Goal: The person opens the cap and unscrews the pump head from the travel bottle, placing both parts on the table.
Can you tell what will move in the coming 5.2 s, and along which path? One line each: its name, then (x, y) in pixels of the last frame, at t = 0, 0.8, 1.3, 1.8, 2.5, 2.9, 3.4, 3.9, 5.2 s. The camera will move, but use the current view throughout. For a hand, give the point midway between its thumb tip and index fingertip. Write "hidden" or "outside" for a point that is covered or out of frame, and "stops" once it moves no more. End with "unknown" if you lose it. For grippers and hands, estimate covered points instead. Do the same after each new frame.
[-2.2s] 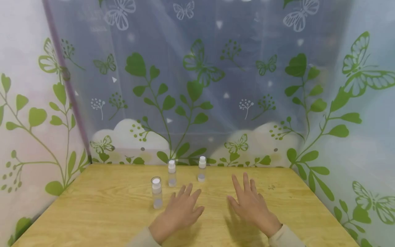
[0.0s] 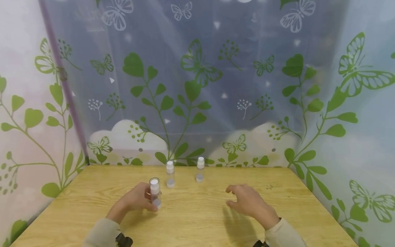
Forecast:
clear travel bottle: (156, 199) (156, 201) (156, 201) (165, 197) (175, 203) (180, 208) (182, 211) (183, 212) (187, 217)
clear plastic cap: (154, 184) (154, 185) (159, 184) (177, 185) (189, 192) (195, 198) (198, 201) (199, 204) (202, 210)
white pump head: (154, 186) (154, 187) (158, 186) (175, 187) (187, 194) (192, 200) (195, 202) (197, 205) (200, 211)
left hand: (160, 199) (161, 199) (161, 199) (169, 198) (181, 204) (184, 207) (187, 210) (189, 212) (192, 216)
right hand: (224, 196) (226, 195) (225, 194) (218, 189) (213, 191) (212, 192) (211, 192) (208, 194) (201, 205)

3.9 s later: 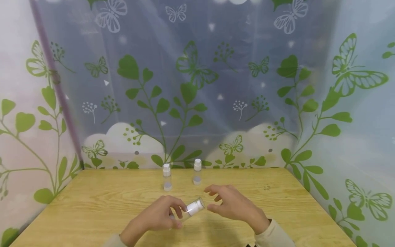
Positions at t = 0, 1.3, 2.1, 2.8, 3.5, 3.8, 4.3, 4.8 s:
clear plastic cap: (196, 207) (199, 213) (200, 216) (201, 215) (200, 216) (199, 216) (198, 216) (204, 210)
white pump head: (194, 208) (197, 213) (198, 216) (199, 216) (198, 217) (197, 217) (196, 217) (191, 216)
right hand: (205, 196) (198, 208) (196, 213) (195, 212) (195, 214) (194, 212) (194, 212) (203, 206)

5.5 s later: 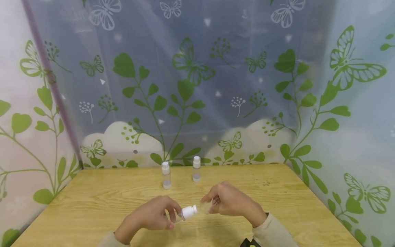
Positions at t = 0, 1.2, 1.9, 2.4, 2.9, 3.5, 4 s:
clear plastic cap: (208, 206) (227, 192) (234, 187) stops
right hand: (206, 203) (226, 193) (234, 184) (234, 182) stops

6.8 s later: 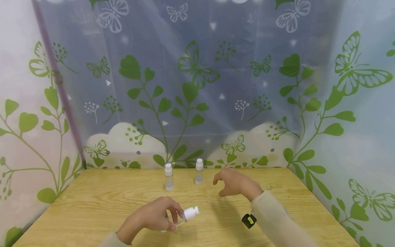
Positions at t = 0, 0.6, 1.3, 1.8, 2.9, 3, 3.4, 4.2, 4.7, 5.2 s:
clear travel bottle: (177, 219) (179, 221) (180, 223) (181, 223) (183, 224) (183, 224) (183, 223) stops
white pump head: (191, 213) (193, 215) (195, 217) (196, 217) (198, 218) (198, 218) (198, 217) (196, 216) stops
right hand: (216, 187) (208, 205) (204, 208) (199, 207) (194, 214) (194, 215) (193, 216) (191, 214) stops

